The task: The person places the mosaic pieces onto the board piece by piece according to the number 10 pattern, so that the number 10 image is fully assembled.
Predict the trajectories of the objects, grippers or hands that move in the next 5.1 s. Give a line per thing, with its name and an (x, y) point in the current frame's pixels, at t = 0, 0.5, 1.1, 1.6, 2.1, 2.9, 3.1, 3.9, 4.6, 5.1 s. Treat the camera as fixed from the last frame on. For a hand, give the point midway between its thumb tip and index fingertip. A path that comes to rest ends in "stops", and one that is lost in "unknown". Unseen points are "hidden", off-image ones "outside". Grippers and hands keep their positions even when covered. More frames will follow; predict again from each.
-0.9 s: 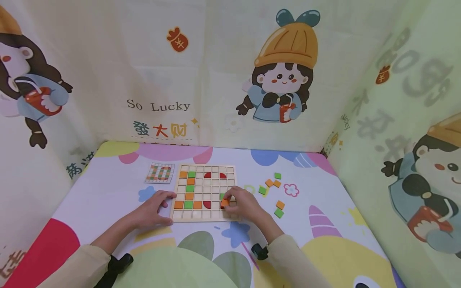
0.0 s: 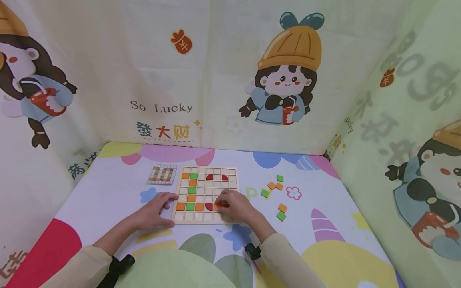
orange square tile: (282, 208) (282, 208) hidden hidden (282, 208) (277, 202) (271, 200) (239, 191) (226, 192) (226, 191)
right hand: (214, 210) (219, 207) (250, 203) (277, 206) (285, 211) (279, 206) (273, 204) (240, 194) (226, 193) (225, 193)

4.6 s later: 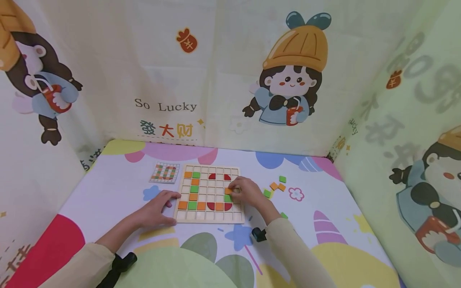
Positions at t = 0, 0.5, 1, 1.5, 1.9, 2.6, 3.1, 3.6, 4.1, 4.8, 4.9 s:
orange square tile: (274, 186) (274, 186) (274, 186) (274, 186) (274, 186) (272, 187) (271, 187) (264, 186) (246, 186) (230, 187) (229, 187)
right hand: (228, 193) (228, 192) (245, 190) (264, 189) (272, 187) (273, 189) (272, 190) (266, 189) (247, 188) (230, 190) (230, 191)

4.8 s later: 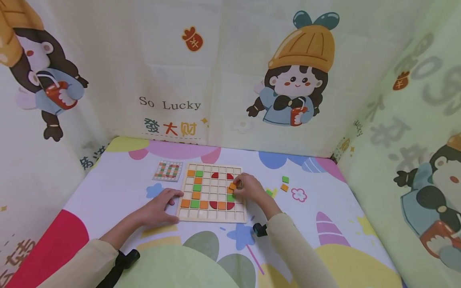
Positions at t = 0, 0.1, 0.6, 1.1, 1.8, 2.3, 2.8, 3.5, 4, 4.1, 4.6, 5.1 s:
orange square tile: (233, 186) (232, 187) (225, 187) (215, 188) stops
orange square tile: (285, 188) (285, 188) (285, 188) (285, 188) (285, 188) (285, 188) (285, 188) (285, 188) (283, 188) (281, 188) (261, 182) (242, 176)
right hand: (233, 190) (232, 191) (224, 190) (214, 191) (216, 189) (235, 186) (268, 187) (285, 191) (283, 192) (283, 190) (260, 184) (242, 178)

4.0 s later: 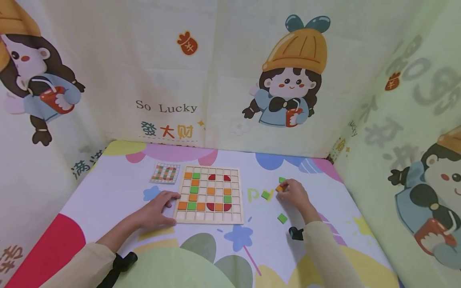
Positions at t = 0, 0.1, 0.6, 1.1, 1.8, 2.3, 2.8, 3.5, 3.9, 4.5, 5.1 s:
orange square tile: (279, 189) (277, 188) (257, 182) (238, 177) (222, 177) stops
right hand: (280, 192) (279, 190) (256, 185) (238, 180) (221, 179) (217, 179) (227, 177) (258, 184) (264, 194) (267, 198) (262, 198)

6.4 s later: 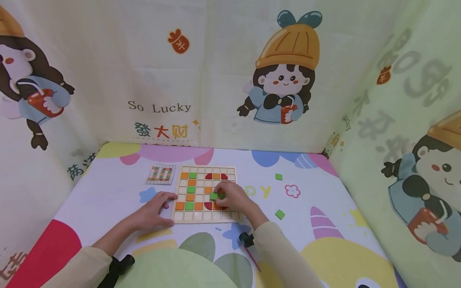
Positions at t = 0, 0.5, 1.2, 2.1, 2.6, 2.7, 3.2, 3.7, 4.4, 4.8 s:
green square tile: (280, 214) (280, 214) (280, 214) (280, 214) (280, 214) (280, 214) (281, 214) (279, 213) (257, 201) (241, 192)
right hand: (214, 199) (207, 200) (219, 198) (254, 205) (271, 212) (273, 213) (283, 217) (280, 216) (258, 204) (241, 195)

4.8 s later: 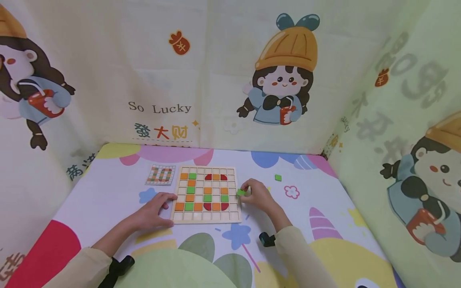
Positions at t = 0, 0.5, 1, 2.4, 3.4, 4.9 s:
green square tile: (241, 193) (226, 185) (216, 183) (208, 183) stops
right hand: (241, 196) (225, 188) (215, 186) (209, 180) (252, 179) (279, 182)

